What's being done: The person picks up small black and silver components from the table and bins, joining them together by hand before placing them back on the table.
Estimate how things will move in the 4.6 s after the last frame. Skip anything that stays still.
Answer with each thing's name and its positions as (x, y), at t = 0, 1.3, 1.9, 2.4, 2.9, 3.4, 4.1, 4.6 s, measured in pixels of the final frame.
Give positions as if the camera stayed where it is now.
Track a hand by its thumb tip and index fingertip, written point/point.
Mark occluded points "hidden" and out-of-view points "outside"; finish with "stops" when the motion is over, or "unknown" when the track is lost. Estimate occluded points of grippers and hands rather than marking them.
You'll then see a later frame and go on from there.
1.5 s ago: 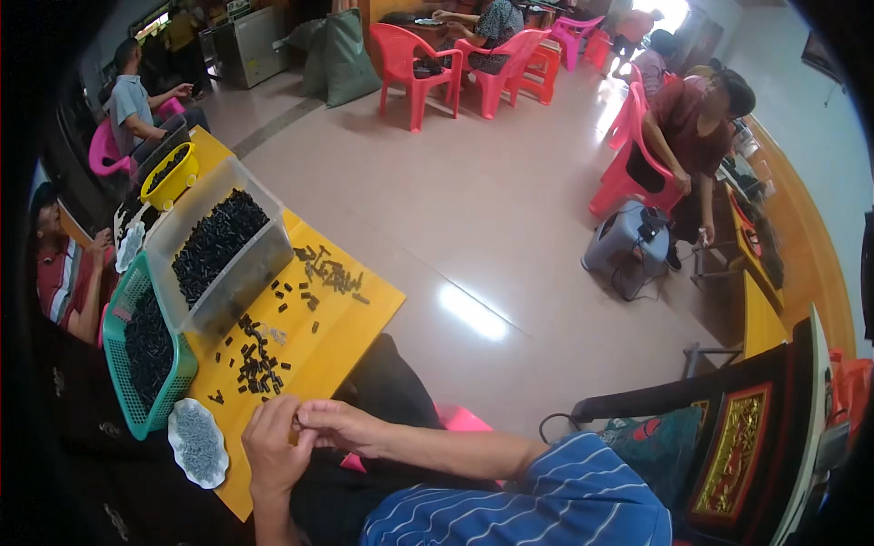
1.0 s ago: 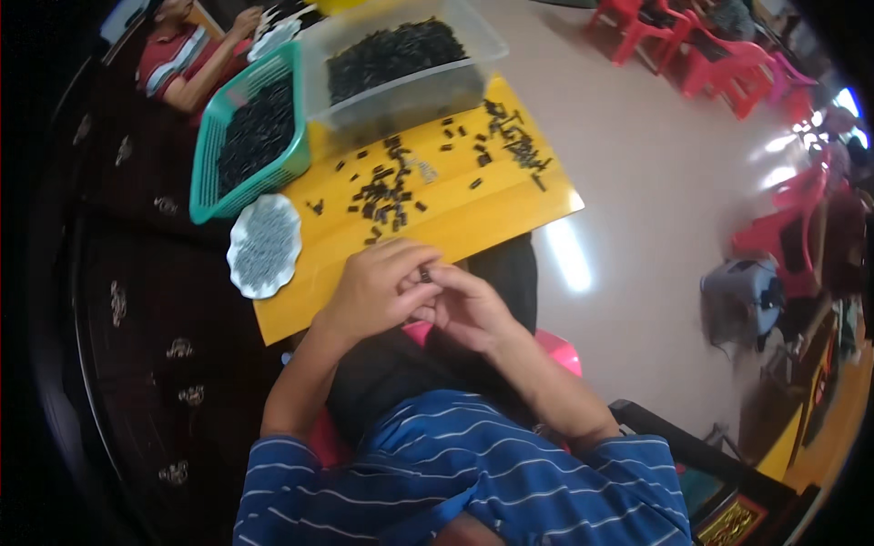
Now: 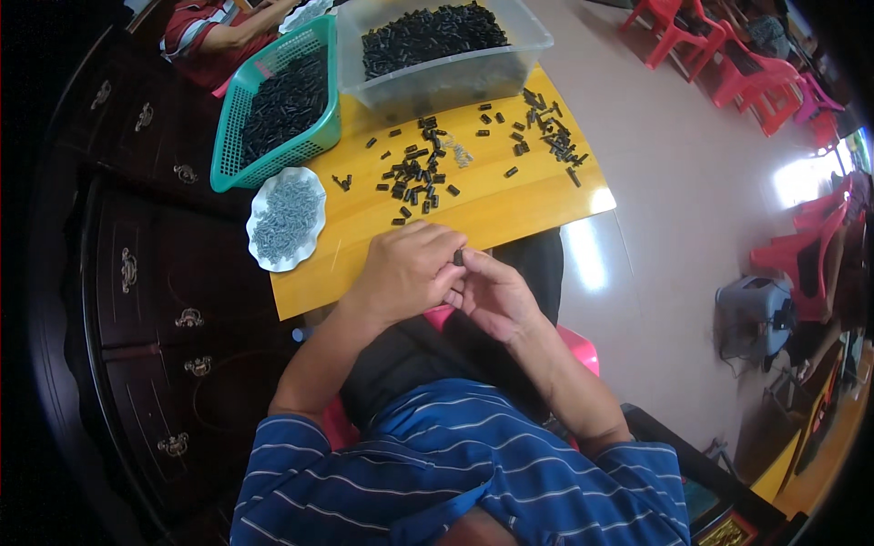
left hand: (454, 261)/(460, 237) (459, 263)/(459, 241) (456, 268)/(460, 239) (460, 267)/(465, 248) (456, 274)/(461, 253) (459, 259)/(457, 236) (435, 283)/(444, 261) (281, 145)/(278, 119)
right hand: (473, 246)/(449, 243) (471, 243)/(445, 254) (465, 250)/(441, 260) (469, 251)/(459, 266) (469, 257)/(455, 266) (490, 249)/(459, 246) (447, 272)/(435, 274) (425, 301)/(421, 290)

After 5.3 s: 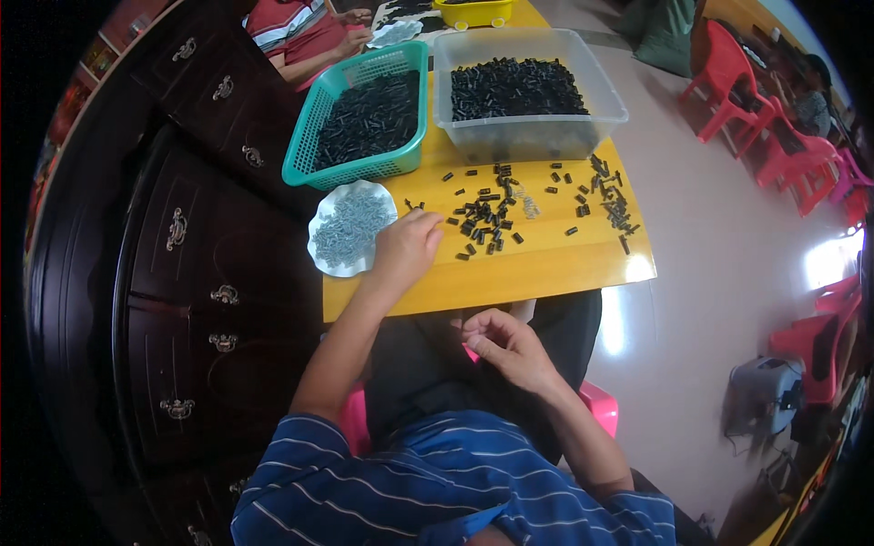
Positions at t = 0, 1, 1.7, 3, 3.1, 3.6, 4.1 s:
left hand: (439, 229)/(439, 217) (450, 234)/(447, 228) (517, 296)/(521, 287) (531, 212)/(525, 211) (531, 214)/(524, 213) (521, 261)/(512, 255) (490, 311)/(484, 300)
right hand: (470, 336)/(467, 327) (480, 325)/(476, 315) (528, 291)/(523, 290) (531, 288)/(522, 287) (531, 289)/(523, 290) (527, 291)/(519, 290) (501, 305)/(491, 306)

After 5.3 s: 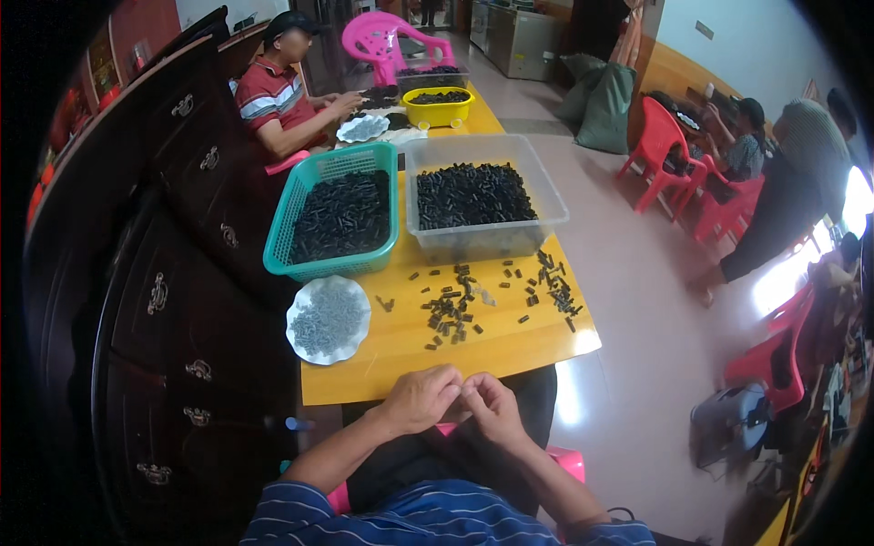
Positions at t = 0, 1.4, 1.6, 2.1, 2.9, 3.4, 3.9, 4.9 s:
left hand: (456, 385)/(453, 381) (452, 393)/(448, 390) (453, 392)/(449, 389) (451, 364)/(449, 362) (465, 367)/(461, 366) (465, 360)/(463, 359) (466, 366)/(466, 363) (464, 317)/(461, 315)
right hand: (466, 385)/(463, 388) (502, 313)/(507, 310) (501, 340)/(503, 343) (474, 369)/(467, 365) (481, 368)/(476, 365) (480, 368)/(475, 364) (481, 370)/(478, 364) (487, 365)/(483, 364)

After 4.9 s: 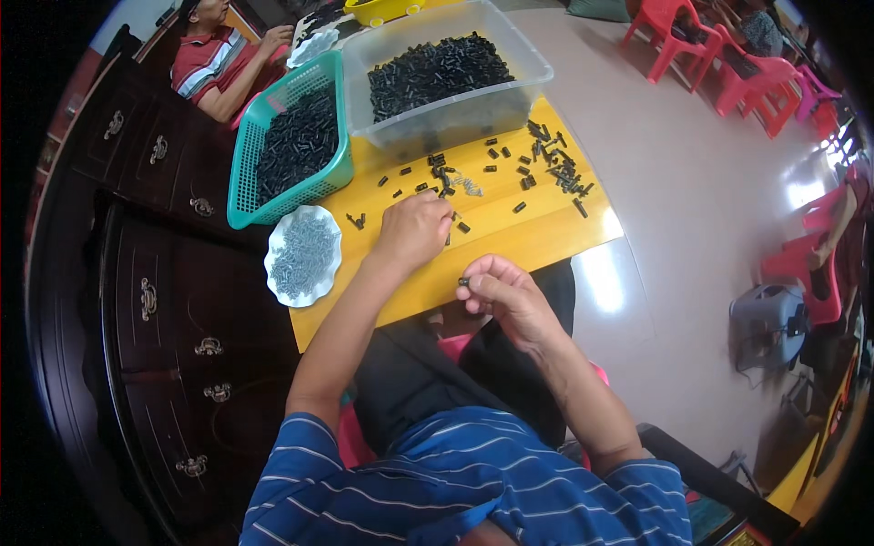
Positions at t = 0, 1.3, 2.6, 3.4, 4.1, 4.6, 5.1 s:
left hand: (447, 216)/(445, 214) (428, 259)/(429, 247) (449, 280)/(451, 272) (453, 287)/(452, 252) (468, 284)/(465, 263) (469, 280)/(465, 260) (457, 301)/(465, 282)

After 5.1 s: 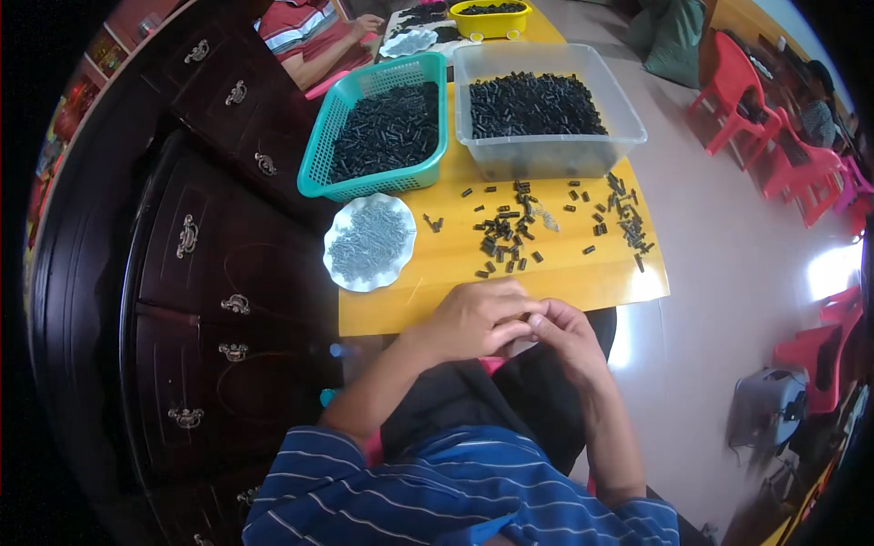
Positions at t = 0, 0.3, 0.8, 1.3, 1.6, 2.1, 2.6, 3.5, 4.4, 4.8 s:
black plastic sleeve: (482, 274) (482, 274) (482, 274) (482, 274) (482, 274) (482, 274) (489, 286) (503, 307) (498, 320) (499, 319)
left hand: (527, 322)/(538, 306) (437, 243)/(441, 235) (491, 250)/(495, 242) (519, 244)/(517, 243) (523, 235)/(521, 232) (450, 264)/(451, 260) (455, 283)/(454, 281) (490, 307)/(493, 290) (447, 225)/(442, 213) (449, 216)/(450, 210)
right hand: (535, 312)/(528, 312) (517, 322)/(507, 321) (510, 328)/(508, 321) (508, 330)/(506, 321) (508, 330)/(505, 322) (521, 315)/(523, 304) (489, 282)/(493, 274) (515, 297)/(506, 303) (509, 311)/(502, 312) (510, 308)/(504, 310)

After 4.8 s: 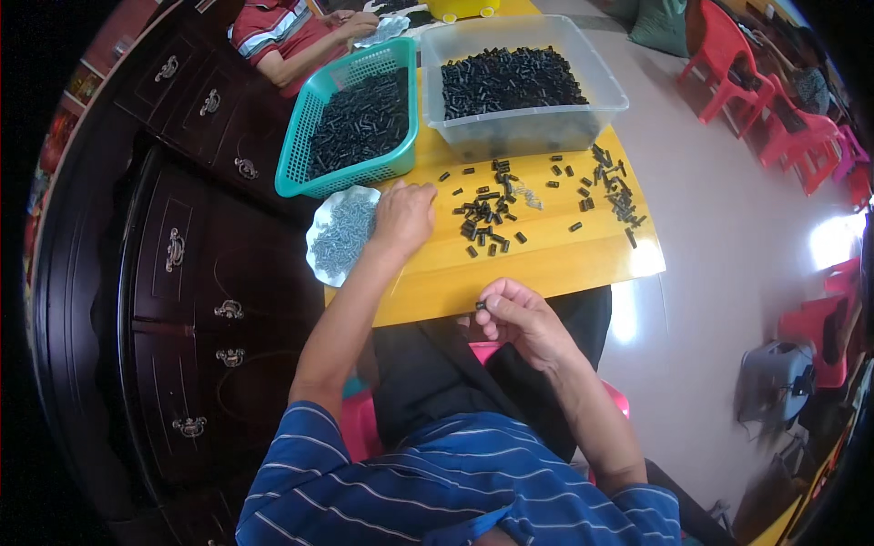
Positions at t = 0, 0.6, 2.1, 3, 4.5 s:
small black plastic plunger: hidden (449, 285) (480, 283) (485, 290) hidden
left hand: (427, 202)/(428, 195) (440, 285)/(442, 273) (479, 308)/(486, 266) (491, 295)/(492, 280) (460, 195)/(461, 185)
right hand: (492, 294)/(486, 296) (491, 296)/(484, 292) (491, 294)/(481, 291) (502, 285)/(485, 286) (473, 313)/(465, 313)

